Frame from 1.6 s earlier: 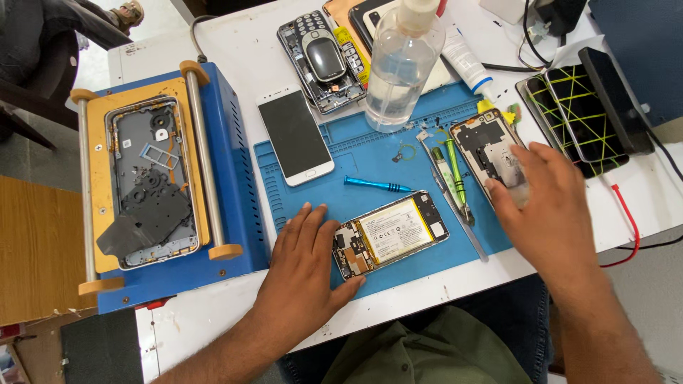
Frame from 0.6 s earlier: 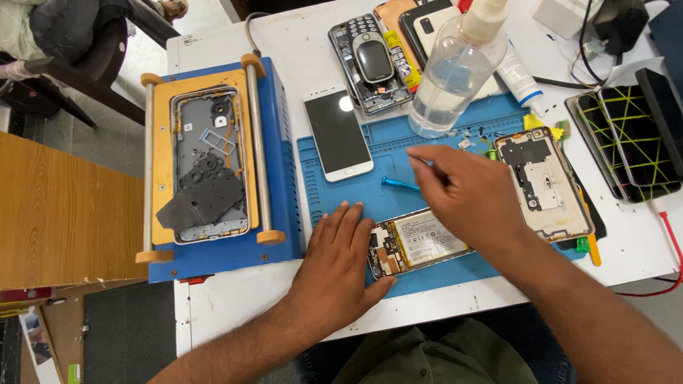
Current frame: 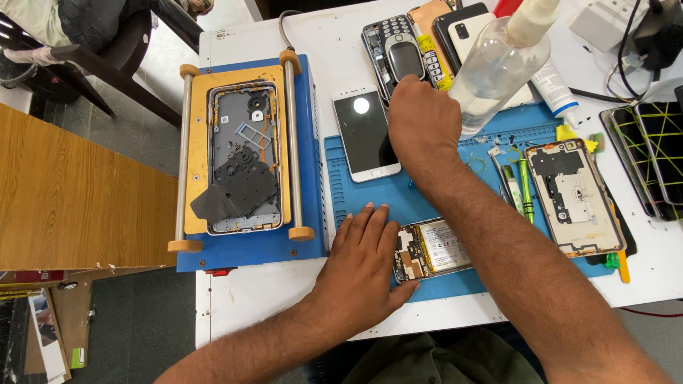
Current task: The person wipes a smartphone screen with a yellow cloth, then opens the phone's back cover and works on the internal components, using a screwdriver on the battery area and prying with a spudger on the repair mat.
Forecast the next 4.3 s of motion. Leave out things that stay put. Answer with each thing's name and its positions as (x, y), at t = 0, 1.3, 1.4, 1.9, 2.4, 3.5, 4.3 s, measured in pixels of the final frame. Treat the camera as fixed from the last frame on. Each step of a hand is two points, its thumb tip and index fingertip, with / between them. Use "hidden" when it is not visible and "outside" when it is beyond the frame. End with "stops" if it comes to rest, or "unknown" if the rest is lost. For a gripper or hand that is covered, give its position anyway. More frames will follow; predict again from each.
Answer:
small black phone component: hidden (456, 270) (456, 272) hidden hidden hidden (520, 259)
left hand: (411, 285)/(388, 225) (406, 284)/(391, 222) (406, 287)/(391, 222) (389, 280)/(380, 193) (393, 285)/(386, 204) (405, 289)/(402, 257) (402, 290)/(396, 220)
right hand: (407, 102)/(410, 103) (468, 275)/(457, 260) (469, 278)/(457, 262) (475, 283)/(459, 271) (473, 287)/(463, 266) (524, 281)/(533, 269) (421, 290)/(419, 254)

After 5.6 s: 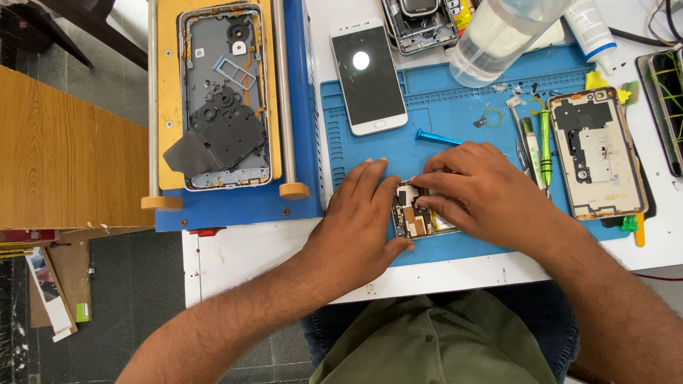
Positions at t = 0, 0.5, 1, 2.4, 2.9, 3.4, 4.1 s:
long silver tweezers: (545, 204) (545, 204) (545, 204) (545, 204) (546, 218) (607, 188) (579, 177)
left hand: (408, 247)/(392, 182) (408, 248)/(392, 182) (405, 246)/(392, 178) (402, 254)/(384, 182) (401, 253)/(384, 181) (402, 251)/(387, 180) (420, 229)/(417, 196)
right hand: (425, 206)/(419, 187) (429, 204)/(423, 187) (426, 249)/(426, 215) (544, 205)/(553, 198) (545, 261)/(560, 264) (615, 212)/(628, 205) (531, 182)/(522, 174)

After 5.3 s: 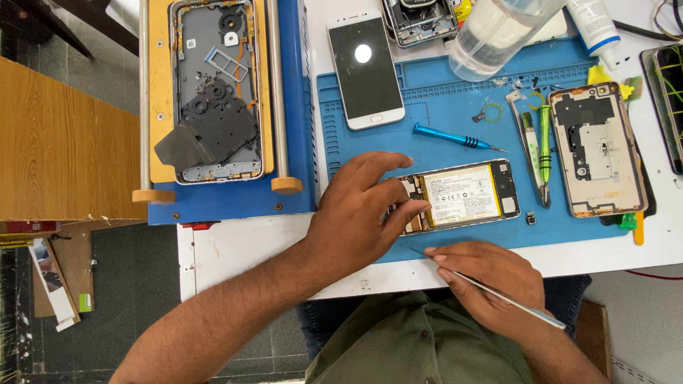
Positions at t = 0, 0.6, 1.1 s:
long silver tweezers: (489, 289) (463, 296) (452, 301)
left hand: (414, 203)/(404, 195) (365, 212)/(391, 169) (370, 212)/(393, 172)
right hand: (440, 272)/(439, 260) (425, 270)/(424, 256) (418, 271)/(416, 255)

